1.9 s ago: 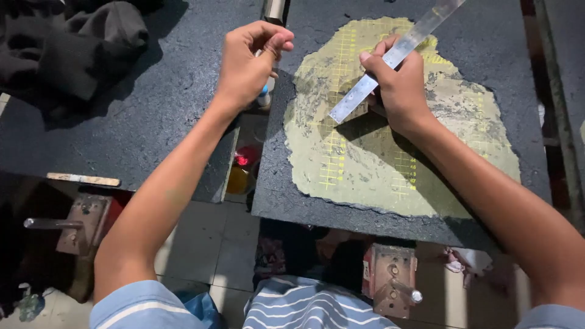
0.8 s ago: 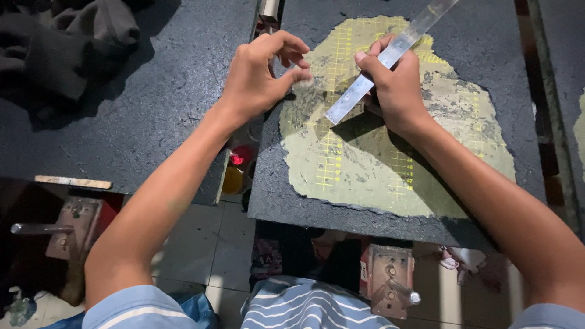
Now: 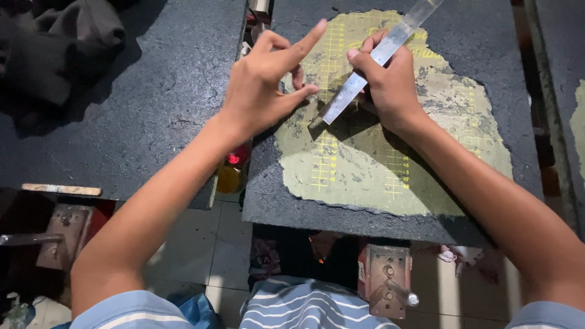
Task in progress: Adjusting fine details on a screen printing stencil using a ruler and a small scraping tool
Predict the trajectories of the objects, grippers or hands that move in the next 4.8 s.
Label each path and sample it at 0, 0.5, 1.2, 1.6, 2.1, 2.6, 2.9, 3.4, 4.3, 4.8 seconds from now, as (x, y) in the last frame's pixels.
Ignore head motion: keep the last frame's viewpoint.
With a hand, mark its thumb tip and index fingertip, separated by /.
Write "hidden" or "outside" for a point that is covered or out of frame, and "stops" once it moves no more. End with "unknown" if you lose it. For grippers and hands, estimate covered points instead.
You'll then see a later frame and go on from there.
steel ruler: (387, 51) (385, 51) (421, 36) (433, 60) (430, 51) (430, 45) (427, 43) (424, 43) (419, 41) (433, 73)
left hand: (315, 86)/(317, 30) (302, 82)/(292, 71) (266, 60)/(275, 54) (282, 87)/(260, 73) (268, 47)/(265, 55) (272, 55)/(267, 27) (263, 50)/(256, 24) (250, 23)/(255, 60) (287, 72)/(286, 33) (272, 65)/(275, 54)
right hand: (350, 50)/(364, 55) (347, 53)/(363, 54) (359, 42)/(373, 44) (370, 51)/(358, 58) (357, 50)/(350, 59) (352, 50)/(343, 61) (353, 48)/(343, 62) (353, 48)/(342, 60) (349, 50)/(338, 64) (340, 53)/(348, 47)

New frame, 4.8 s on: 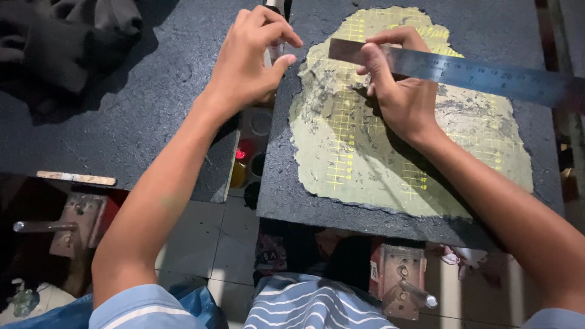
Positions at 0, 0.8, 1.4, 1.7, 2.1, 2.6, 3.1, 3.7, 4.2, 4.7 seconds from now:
steel ruler: (462, 72) (451, 108) (440, 99) (430, 76) (419, 77) (422, 67) (422, 71) (413, 66) (411, 63) (411, 54)
left hand: (292, 59)/(296, 48) (299, 79)/(283, 93) (288, 66)/(276, 73) (292, 71)/(294, 66) (295, 80)/(296, 74) (283, 72)/(299, 70) (286, 77)/(295, 70) (286, 72)/(291, 67) stops
right hand: (365, 49)/(373, 42) (353, 59)/(366, 56) (324, 76)/(338, 67) (316, 57)/(326, 56) (315, 59)/(321, 57) (327, 51)/(331, 49) (324, 53)/(332, 48) (318, 71)/(333, 65) (319, 64)/(330, 57) (320, 73)/(330, 69)

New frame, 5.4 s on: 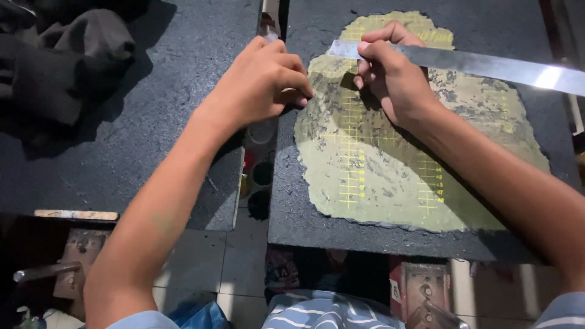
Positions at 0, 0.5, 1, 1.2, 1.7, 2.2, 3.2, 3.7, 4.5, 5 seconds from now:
steel ruler: (459, 61) (461, 62) (444, 80) (441, 75) (420, 72) (413, 80) (413, 80) (415, 88) (416, 90) (434, 66)
left hand: (303, 101)/(306, 98) (289, 82)/(308, 88) (285, 98)/(313, 90) (286, 92)/(302, 89) (293, 87)/(301, 89) (288, 91)/(299, 91) (285, 85)/(295, 91) (289, 88)/(298, 89) (290, 87)/(295, 87) (309, 100)/(298, 90)
right hand: (361, 46)/(368, 45) (358, 47)/(364, 48) (326, 73)/(335, 65) (320, 78)/(326, 74) (322, 95)/(326, 90) (322, 88)/(327, 80) (319, 92)/(327, 89) (319, 95)/(325, 88) (321, 96)/(331, 92) (344, 66)/(347, 63)

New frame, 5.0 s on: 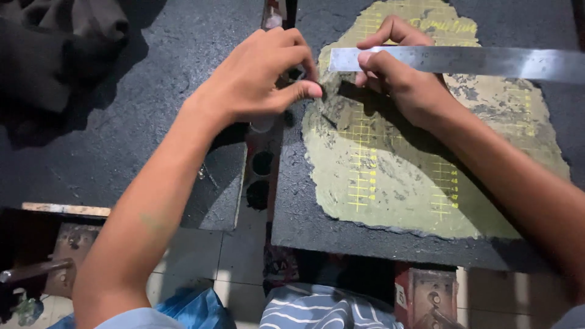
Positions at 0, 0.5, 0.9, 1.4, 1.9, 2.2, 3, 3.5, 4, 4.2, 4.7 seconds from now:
steel ruler: (462, 60) (476, 55) (470, 54) (452, 81) (442, 82) (445, 74) (451, 84) (468, 77) (479, 77) (484, 86) (482, 90)
left hand: (322, 92)/(309, 81) (301, 90)/(315, 67) (307, 77)/(324, 62) (287, 82)/(310, 75) (277, 86)/(302, 64) (281, 83)/(298, 61) (306, 87)/(299, 57) (327, 54)/(293, 54) (323, 69)/(291, 91) (313, 72)/(292, 93) (311, 79)/(288, 89)
right hand: (361, 56)/(365, 52) (385, 37)/(392, 37) (380, 39)/(384, 40) (344, 69)/(353, 66) (333, 86)/(343, 85) (343, 77)/(351, 76) (338, 68)/(344, 66) (341, 78)/(350, 82) (348, 67)/(357, 71) (354, 58)/(361, 60) (341, 71)/(344, 68)

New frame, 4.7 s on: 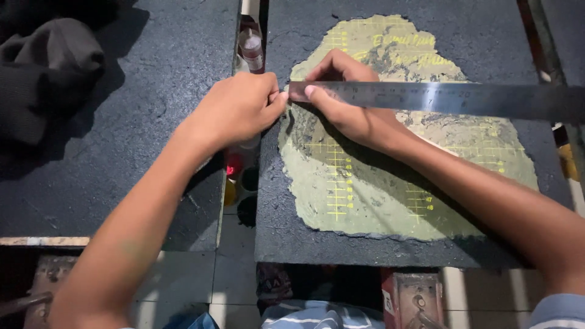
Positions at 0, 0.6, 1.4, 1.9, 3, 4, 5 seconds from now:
steel ruler: (439, 98) (424, 108) (411, 105) (411, 114) (407, 114) (416, 168) (411, 114)
left hand: (284, 96)/(263, 106) (283, 99)/(260, 107) (281, 101)/(257, 110) (280, 100)/(259, 109) (277, 102)/(250, 111) (272, 107)/(254, 110) (279, 101)/(252, 110)
right hand: (309, 88)/(312, 85) (300, 97)/(313, 98) (300, 96)/(307, 95) (302, 91)/(311, 90) (297, 94)/(307, 92) (292, 111)/(300, 111) (289, 104)/(309, 100)

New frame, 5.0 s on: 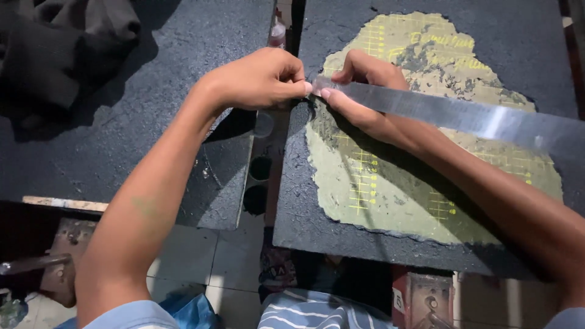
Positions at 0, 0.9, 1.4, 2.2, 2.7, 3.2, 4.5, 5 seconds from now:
steel ruler: (450, 113) (481, 90) (499, 77) (493, 91) (477, 95) (473, 117) (482, 126) (490, 134)
left hand: (311, 89)/(284, 95) (309, 91)/(291, 102) stops
right hand: (325, 91)/(344, 89) (333, 85)/(336, 80) (336, 84)/(335, 84) (337, 88)/(338, 88) (334, 91)/(336, 92) (330, 83)/(329, 75) (334, 88)/(326, 70) (348, 68)/(339, 52)

